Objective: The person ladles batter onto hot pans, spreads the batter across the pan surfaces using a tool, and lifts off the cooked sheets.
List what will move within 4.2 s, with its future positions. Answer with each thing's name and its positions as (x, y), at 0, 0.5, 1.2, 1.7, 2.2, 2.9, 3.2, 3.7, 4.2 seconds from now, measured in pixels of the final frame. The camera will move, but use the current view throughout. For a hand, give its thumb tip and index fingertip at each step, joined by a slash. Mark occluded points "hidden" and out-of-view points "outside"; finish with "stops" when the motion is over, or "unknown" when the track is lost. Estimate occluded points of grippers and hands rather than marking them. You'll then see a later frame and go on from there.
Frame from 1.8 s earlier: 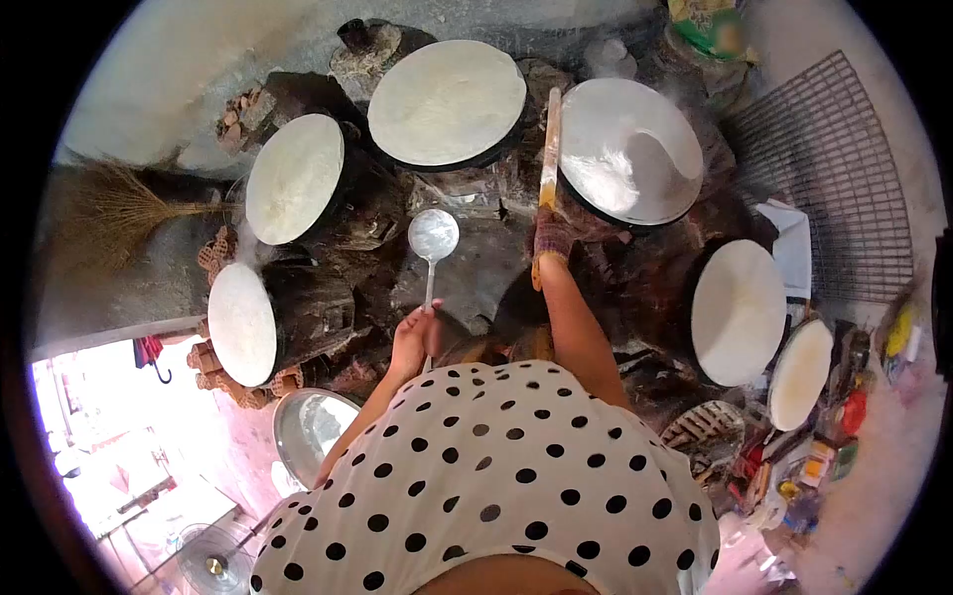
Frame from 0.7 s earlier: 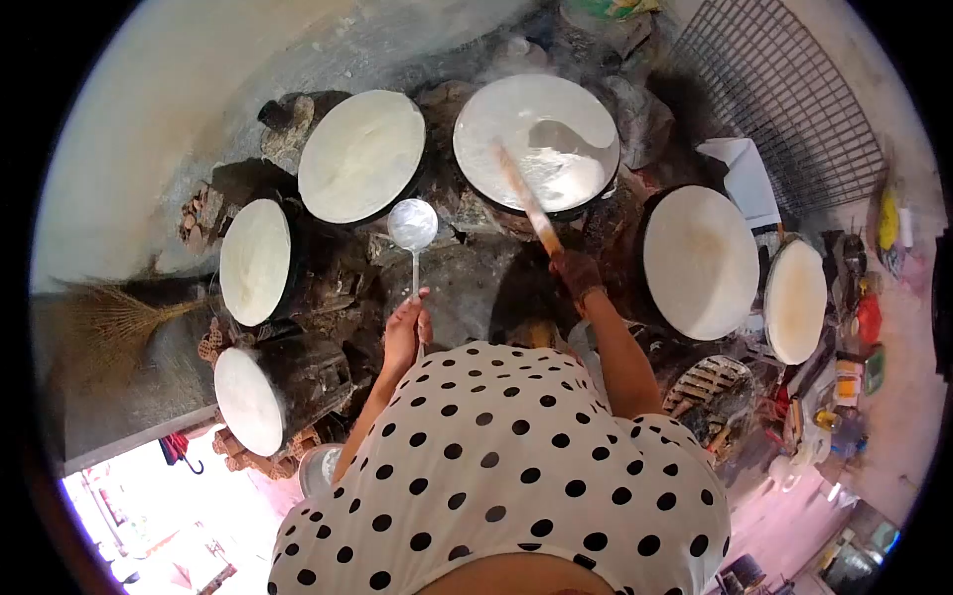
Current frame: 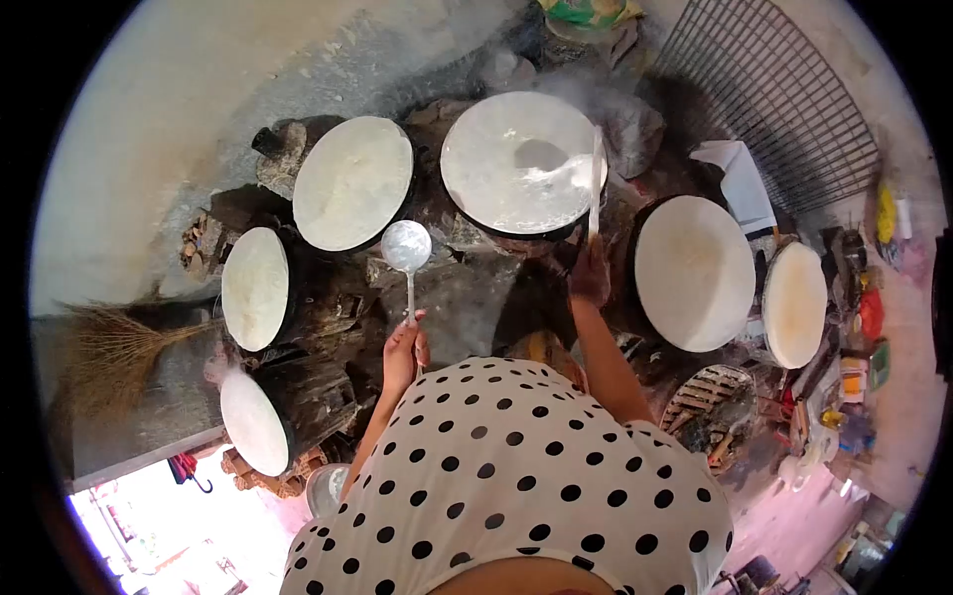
metal ladle: (407, 248) (408, 250) (448, 244) (488, 174) (460, 184) (541, 174) (527, 155) (426, 283) (402, 283)
long wooden spreader: (596, 201) (558, 199) (572, 173) (563, 242) (519, 240) (600, 260) (614, 249) (492, 177) (541, 267)
left hand: (411, 321)/(424, 312) (410, 324)/(423, 316) (432, 311)/(444, 304) (487, 218)/(491, 229) (440, 249)/(456, 243) (525, 212)/(525, 219) (500, 217)/(513, 217) (415, 349)/(431, 339) (387, 359)/(405, 345)
right hand: (583, 245)/(595, 237) (570, 236)/(573, 227) (579, 227)/(580, 211) (568, 278)/(572, 261) (559, 262)/(563, 254) (614, 324)/(622, 298) (618, 326)/(621, 302) (532, 204)/(538, 184) (539, 315)/(538, 299)

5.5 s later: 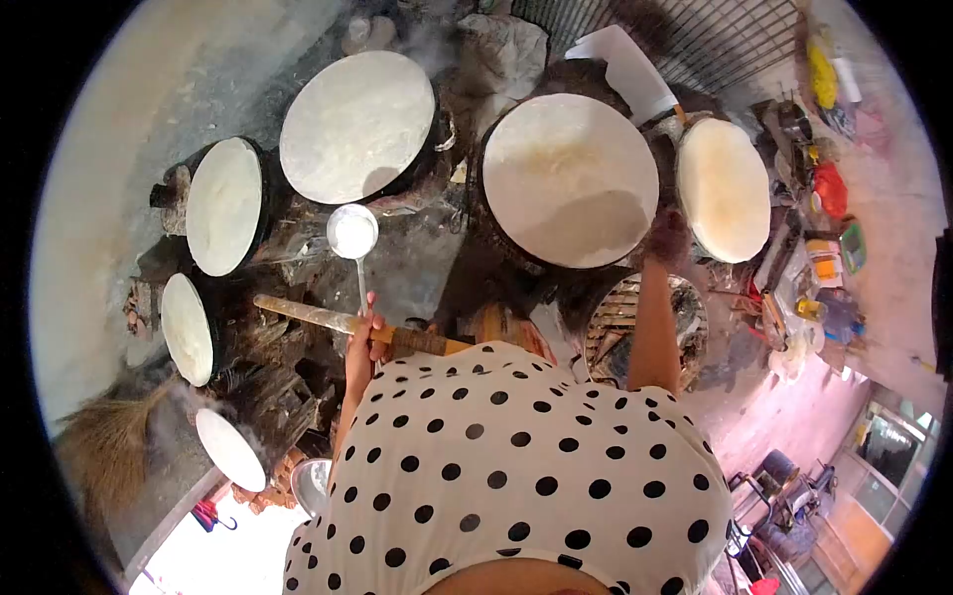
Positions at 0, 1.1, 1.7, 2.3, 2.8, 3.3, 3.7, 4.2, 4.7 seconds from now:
metal ladle: (353, 235) (346, 259) (345, 269) (354, 264) (371, 246) (366, 248) (365, 249) (374, 240) (465, 193)
long wooden spreader: (354, 326) (358, 351) (367, 355) (372, 353) (385, 342) (386, 346) (383, 344) (383, 338) (550, 216)
thin round cooked sheet: (570, 180) (570, 180) (565, 183) (563, 180) (566, 181) (566, 181) (573, 104) (572, 192) (573, 196)
left hand: (362, 314)/(372, 296) (367, 342)/(373, 321) (372, 344)/(375, 326) (380, 340)/(383, 321) (385, 330)/(390, 309) (385, 332)/(390, 310) (384, 331)/(390, 310) (387, 325)/(394, 305) (440, 282)/(455, 277)
right hand: (647, 224)/(660, 217) (548, 113)/(539, 90) (509, 123)/(482, 121) (508, 140)/(501, 132) (587, 130)/(574, 99) (531, 248)/(536, 229) (624, 157)/(628, 144) (579, 285)/(575, 269) (554, 304)/(562, 280)

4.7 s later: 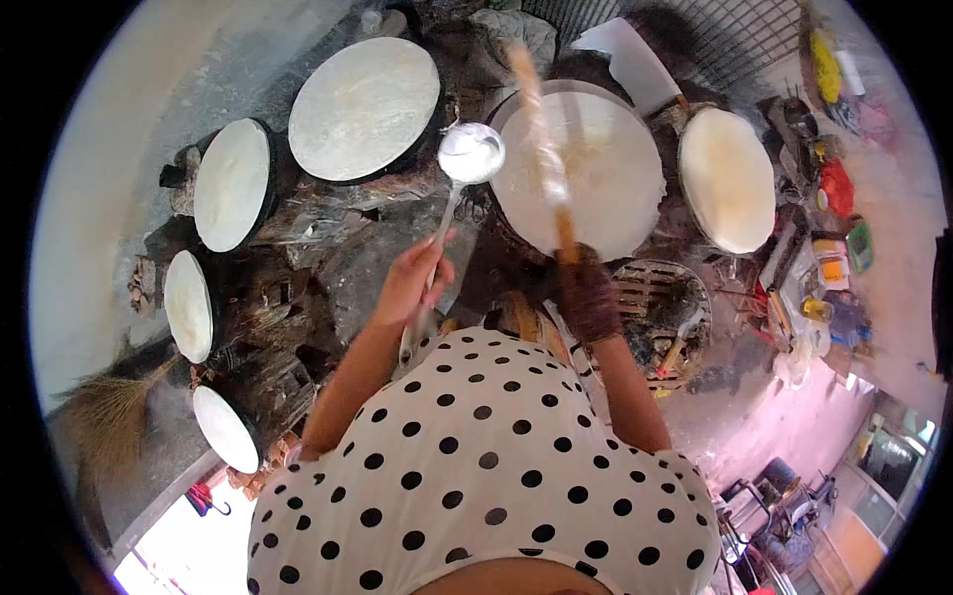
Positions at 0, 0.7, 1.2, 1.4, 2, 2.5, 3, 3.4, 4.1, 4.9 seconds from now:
metal ladle: (471, 156) (542, 131) (508, 161) (505, 167) (433, 151) (407, 206) (482, 164) (574, 138) (508, 138) (355, 257)
long wooden spreader: (554, 186) (610, 251) (588, 242) (559, 248) (570, 239) (567, 245) (579, 259) (590, 246) (569, 264) (560, 259)
left hand: (442, 241)/(457, 240) (520, 186)/(522, 194) (503, 219)/(509, 224) (501, 223)/(506, 234) (407, 255)/(430, 242) (389, 281)/(405, 270) (452, 223)/(459, 232) (546, 173)/(543, 178) (480, 207)/(497, 209) (340, 323)/(354, 311)
right hand: (557, 273)/(565, 251) (622, 297)/(627, 270) (587, 294)/(594, 269) (566, 303)/(575, 279) (571, 308)/(585, 284) (571, 294)/(581, 265) (565, 307)/(586, 284) (586, 304)/(601, 278) (563, 305)/(574, 285) (558, 305)/(577, 285)

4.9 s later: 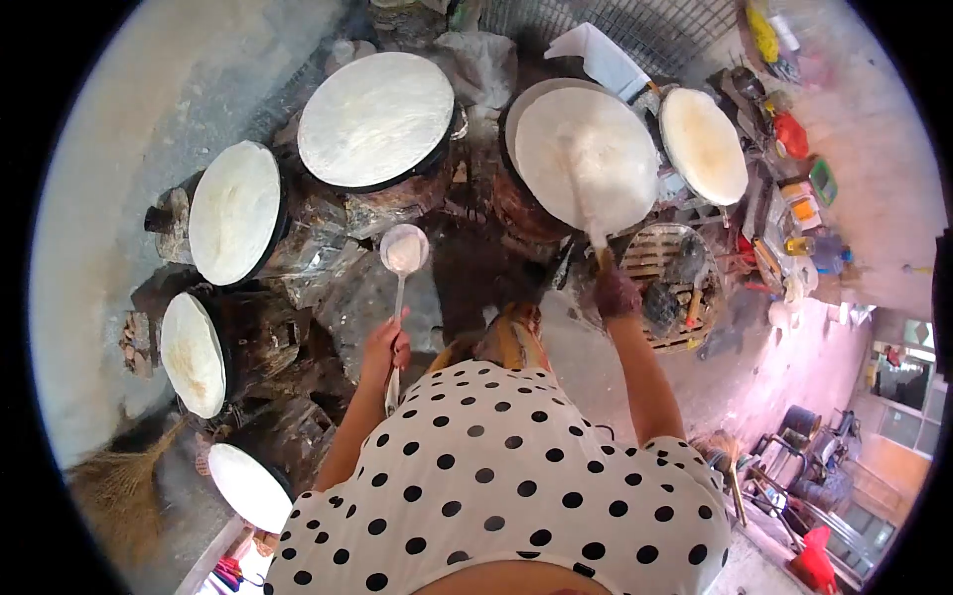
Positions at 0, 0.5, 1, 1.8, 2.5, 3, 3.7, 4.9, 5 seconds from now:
metal ladle: (404, 251) (375, 276) (250, 285) (249, 420) (314, 278) (456, 177) (410, 191) (218, 427) (209, 433)
long wooden spreader: (594, 228) (435, 254) (279, 293) (298, 431) (341, 360) (462, 280) (407, 329) (259, 459) (246, 456)
thin round cooked sheet: (194, 356) (194, 356) (194, 356) (165, 307) (611, 44) (708, 156) (693, 141) stops
dark wiping rag: (661, 306) (661, 306) (661, 306) (661, 306) (661, 306) (661, 306) (661, 306) (203, 318) (184, 302)
left hand: (397, 321)/(407, 309) (384, 334)/(396, 324) (292, 319)/(301, 305) (281, 411)/(288, 407) (343, 346)/(347, 329) (457, 266)/(455, 255) (420, 305)/(414, 282) (251, 451)/(255, 440) (236, 452)/(240, 442)
right hand: (602, 268)/(612, 249) (573, 250)/(577, 247) (355, 269)/(345, 272) (187, 249)/(187, 244) (713, 99)/(711, 106) (711, 193)/(710, 203) (675, 322)/(676, 327) (219, 328)/(206, 301) (199, 312)/(186, 290)

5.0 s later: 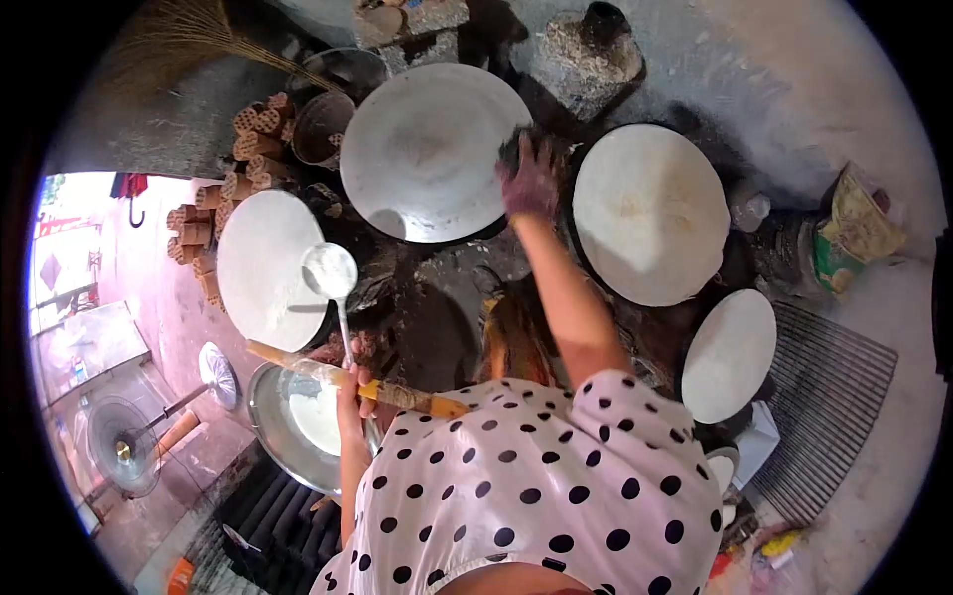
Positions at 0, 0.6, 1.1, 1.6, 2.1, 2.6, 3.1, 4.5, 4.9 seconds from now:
metal ladle: (331, 274) (289, 285) (294, 293) (320, 286) (422, 316) (609, 400) (612, 395) (522, 216) (712, 330)
long wooden spreader: (354, 382) (332, 369) (339, 380) (351, 384) (391, 405) (509, 439) (547, 454) (476, 325) (600, 390)
thin round cooked sheet: (651, 214) (651, 214) (651, 214) (651, 214) (651, 214) (651, 214) (651, 214) (763, 263) (745, 555)
dark wiping rag: (517, 150) (423, 78) (532, 220) (520, 151) (470, 353) (588, 535) hidden hidden hidden
left hand: (349, 366)/(357, 346) (326, 356)/(328, 337) (331, 367)/(334, 346) (347, 370)/(350, 348) (398, 397)/(410, 374) (528, 437)/(541, 421) (562, 455)/(568, 437) (493, 317)/(497, 294) (620, 402)/(623, 367)
right hand: (500, 171)/(528, 139) (414, 92)/(424, 67) (540, 223)/(532, 220) (513, 173)/(519, 143) (472, 363)/(475, 346) (553, 522)/(554, 521) (607, 432)/(610, 423) (793, 308)/(789, 308) (734, 583)/(728, 587)

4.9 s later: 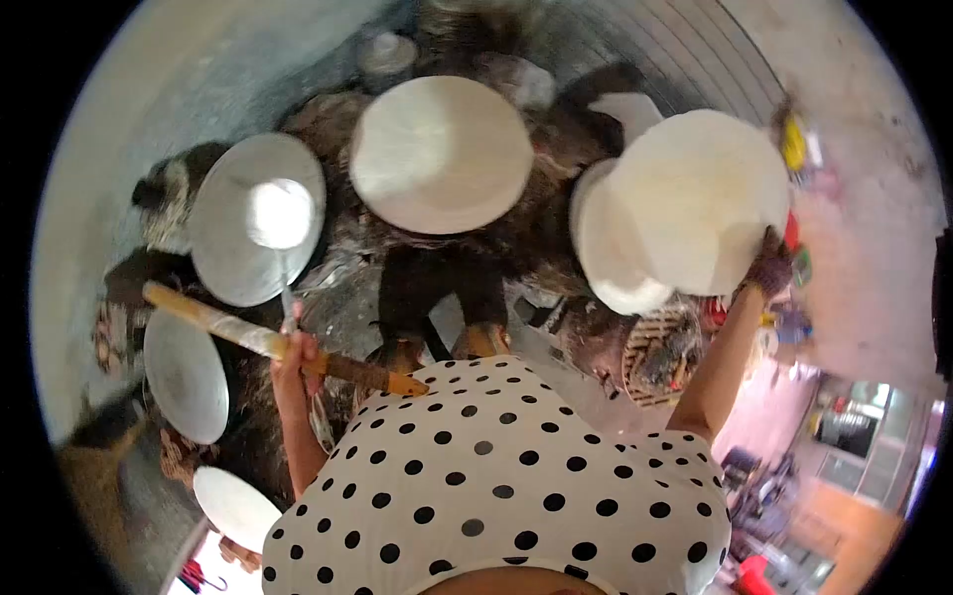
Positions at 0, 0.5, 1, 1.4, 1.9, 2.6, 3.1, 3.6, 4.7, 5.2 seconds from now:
metal ladle: (280, 217) (555, 177) (576, 187) (557, 185) (586, 189) (621, 190) (657, 186) (623, 185) (484, 200) (506, 196)
long wooden spreader: (280, 347) (546, 293) (569, 293) (551, 299) (574, 290) (601, 280) (618, 262) (589, 269) (513, 306) (504, 307)
thin round cooked sheet: (614, 253) (614, 253) (614, 253) (624, 239) (744, 226) (711, 234) stops
thin round cooked sheet: (700, 201) (756, 234) (754, 237) (755, 248) (755, 248) hidden hidden hidden hidden hidden
dark wiping rag: hidden (662, 355) (662, 355) (662, 355) (662, 355) (662, 355) (662, 355) (666, 340) (601, 162) (681, 312)
left hand: (289, 336)/(292, 311) (548, 268)/(539, 250) (575, 269)/(558, 255) (555, 278)/(542, 256) (584, 269)/(567, 252) (612, 261)/(596, 246) (633, 243)/(621, 227) (601, 250)/(591, 235) (511, 285)/(495, 270) (507, 284)/(496, 268)
right hand: (767, 225)/(772, 233) (721, 250)/(721, 244) (697, 254)/(708, 246) (675, 234)/(677, 235) (765, 252)/(767, 244) (704, 265)/(711, 258) (668, 366)/(671, 368) (678, 336)/(678, 330) (618, 163)/(617, 151) (686, 303)/(685, 293)

